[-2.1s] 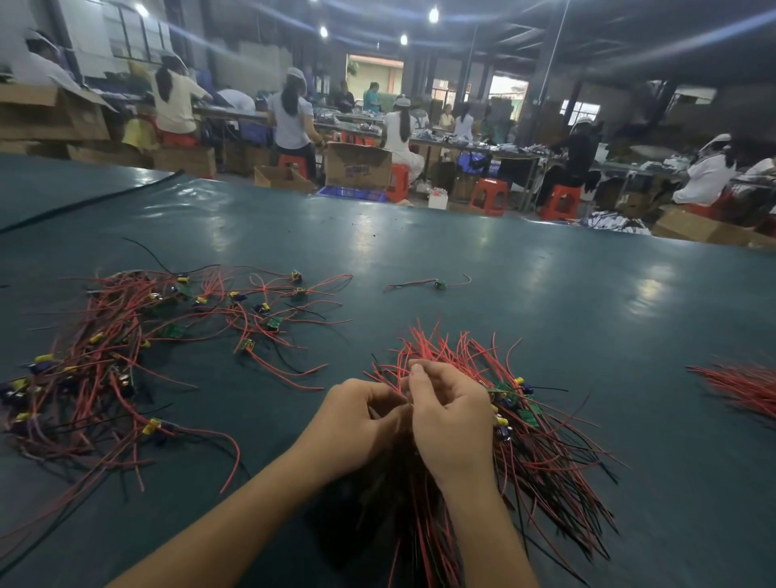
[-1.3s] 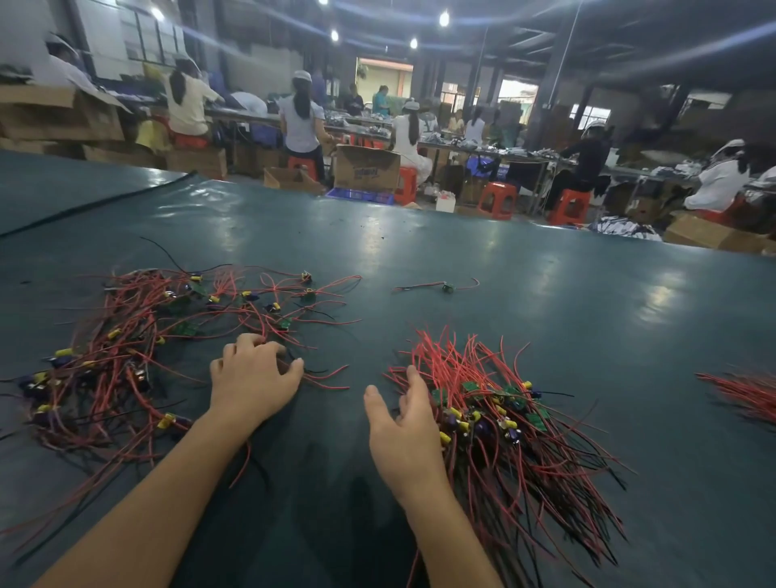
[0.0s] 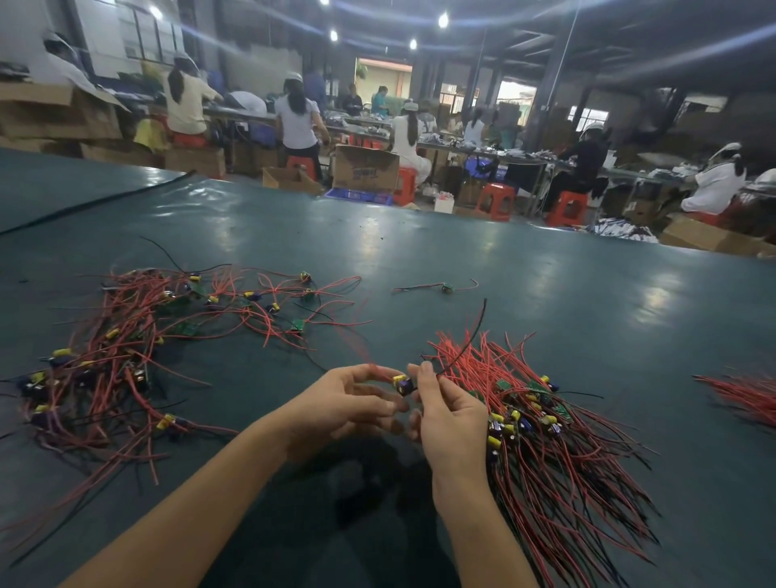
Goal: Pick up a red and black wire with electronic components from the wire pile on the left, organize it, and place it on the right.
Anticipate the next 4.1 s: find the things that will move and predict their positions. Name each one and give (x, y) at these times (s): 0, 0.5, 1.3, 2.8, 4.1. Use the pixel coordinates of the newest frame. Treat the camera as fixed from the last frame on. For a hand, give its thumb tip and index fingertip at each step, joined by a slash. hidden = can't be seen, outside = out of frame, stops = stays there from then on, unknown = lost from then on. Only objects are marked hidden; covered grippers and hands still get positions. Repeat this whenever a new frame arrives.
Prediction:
red and black wire with small circuit board: (404, 384) (399, 375) (400, 383) (386, 372) (381, 381)
left hand: (399, 408)/(404, 384) (387, 357)/(399, 370) (410, 365)/(386, 402) (400, 344)/(387, 387) (401, 364)/(394, 401)
right hand: (420, 361)/(396, 370) (424, 363)/(401, 369) (402, 367)/(387, 399) (489, 357)/(471, 347) (412, 361)/(387, 376)

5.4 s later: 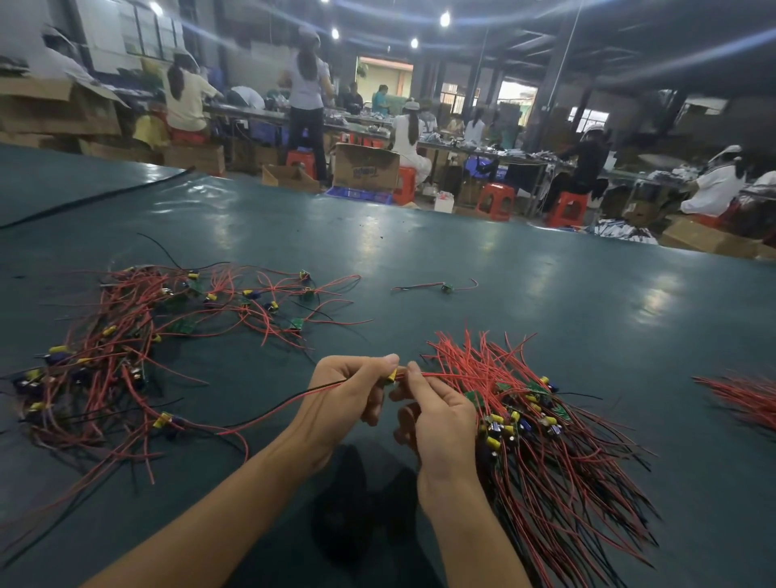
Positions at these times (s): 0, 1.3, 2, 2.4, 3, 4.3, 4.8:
red and black wire with small circuit board: (392, 376) (381, 361) (483, 376) (503, 394) (502, 416) stops
red and black wire with small circuit board: (296, 324) (296, 324) (296, 324) (296, 324) (319, 339) (392, 377) (384, 379)
left hand: (392, 355)/(391, 397) (395, 345)/(379, 392) (347, 367)/(351, 351) (331, 358)/(313, 329) (327, 341)/(327, 339) (401, 401)/(400, 379) (361, 340)/(375, 370)
right hand: (404, 362)/(384, 379) (403, 354)/(379, 365) (487, 349)/(484, 346) (485, 371)/(493, 356) (393, 382)/(390, 364) (401, 364)/(395, 378) (395, 366)/(390, 381)

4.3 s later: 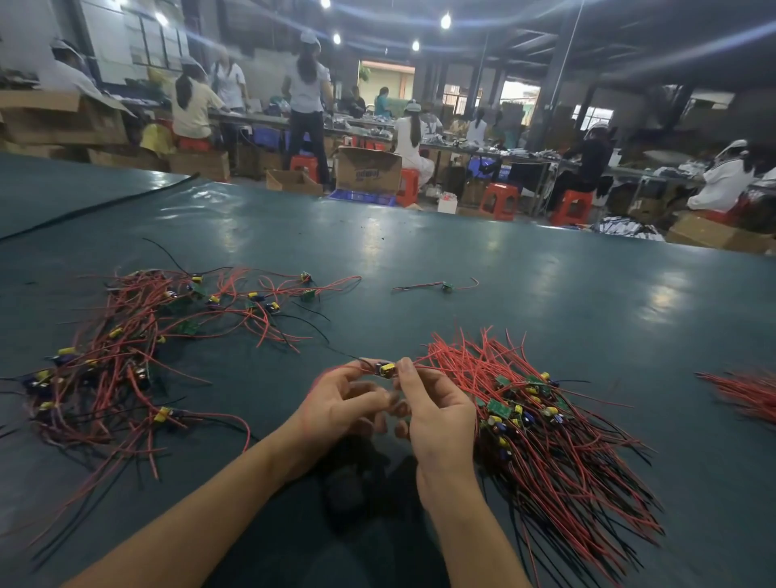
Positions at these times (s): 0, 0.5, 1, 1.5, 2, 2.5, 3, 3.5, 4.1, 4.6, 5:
red and black wire with small circuit board: (386, 370) (376, 371) (383, 378) (371, 374) (376, 376) (390, 387) (388, 388) (375, 379) (365, 369) (381, 373) (389, 378)
left hand: (399, 397)/(398, 376) (359, 337)/(373, 366) (386, 358)/(372, 399) (383, 353)/(377, 387) (386, 353)/(393, 386) (401, 363)/(388, 401) (402, 365)/(385, 402) (391, 361)/(366, 398) (380, 344)/(365, 382) (385, 355)/(375, 393) (409, 365)/(378, 398)
right hand: (399, 360)/(392, 374) (392, 361)/(387, 376) (387, 362)/(381, 372) (411, 354)/(408, 361) (380, 362)/(370, 377) (414, 358)/(411, 382) (476, 350)/(471, 369) (477, 347)/(474, 363) (430, 344)/(419, 355) (381, 361)/(376, 362) (420, 354)/(413, 370)

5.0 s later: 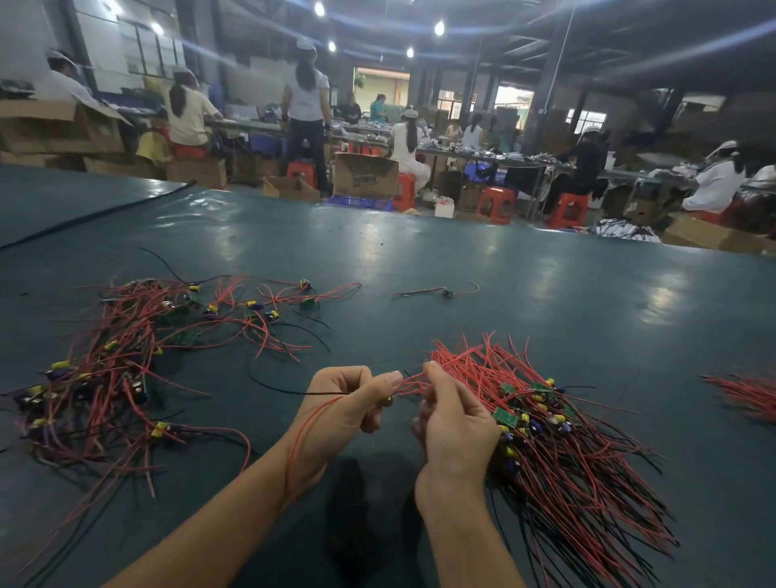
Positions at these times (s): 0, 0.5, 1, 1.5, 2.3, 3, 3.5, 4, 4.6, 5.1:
red and black wire with small circuit board: (393, 390) (380, 365) (337, 351) (392, 385) (389, 371) (389, 379) (379, 385) (375, 384) (363, 388) (361, 379)
left hand: (413, 376)/(382, 411) (377, 351)/(384, 380) (343, 342)/(361, 350) (398, 393)/(393, 406) (404, 389)/(399, 404) (392, 365)/(394, 400) (384, 371)/(371, 405) (385, 371)/(363, 400) (379, 382)/(349, 398) (376, 374)/(350, 391)
right hand: (424, 364)/(417, 381) (487, 360)/(480, 373) (516, 359)/(450, 358) (392, 363)/(380, 400) (393, 370)/(379, 375) (380, 380)/(370, 381) (392, 369)/(389, 379) (448, 357)/(449, 372) (472, 358)/(477, 360) (476, 353)/(473, 356)

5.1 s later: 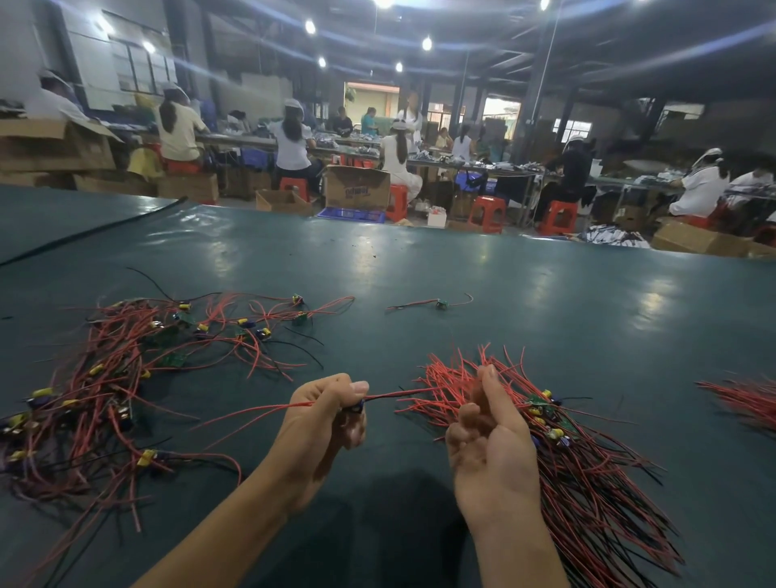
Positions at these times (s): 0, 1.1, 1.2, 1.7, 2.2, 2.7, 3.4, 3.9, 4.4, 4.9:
red and black wire with small circuit board: (355, 401) (358, 394) (361, 395) (493, 388) hidden hidden hidden hidden hidden hidden
red and black wire with small circuit board: (246, 323) (246, 323) (246, 323) (246, 323) (246, 323) (254, 345) (359, 388) (340, 377) (344, 360) (381, 394)
left hand: (370, 396)/(344, 414) (370, 388)/(352, 413) (379, 387)/(365, 417) (368, 371)/(368, 415) (292, 373)/(283, 362) (275, 353)/(281, 364) (362, 376)/(366, 447) (326, 363)/(337, 371) (328, 359)/(340, 355) (383, 379)/(397, 411)
right hand: (472, 370)/(469, 373) (456, 363)/(435, 382) (408, 371)/(383, 399) (506, 383)/(486, 389) (491, 394)/(490, 397) (441, 388)/(483, 379) (391, 414)/(400, 394) (410, 407)/(415, 390) (371, 399)/(371, 400) (388, 386)/(367, 400)

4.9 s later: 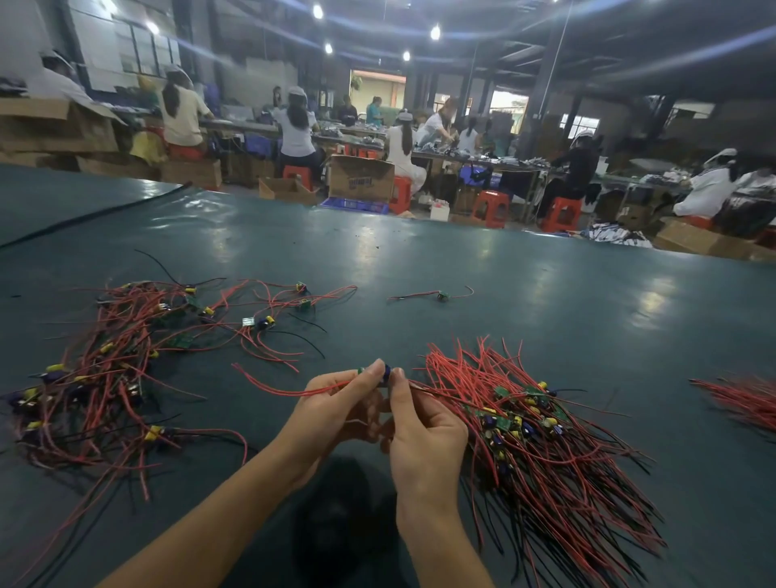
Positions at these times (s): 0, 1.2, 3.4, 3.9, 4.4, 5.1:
red and black wire with small circuit board: (384, 376) (375, 387) (359, 403) (397, 383) (384, 384) (364, 371)
left hand: (386, 363)/(398, 394) (383, 390)/(357, 417) unknown
right hand: (390, 370)/(370, 382) (471, 361)/(455, 365) (364, 386)/(355, 400) (404, 384)/(382, 393) (382, 378)/(369, 381) (429, 356)/(410, 381)

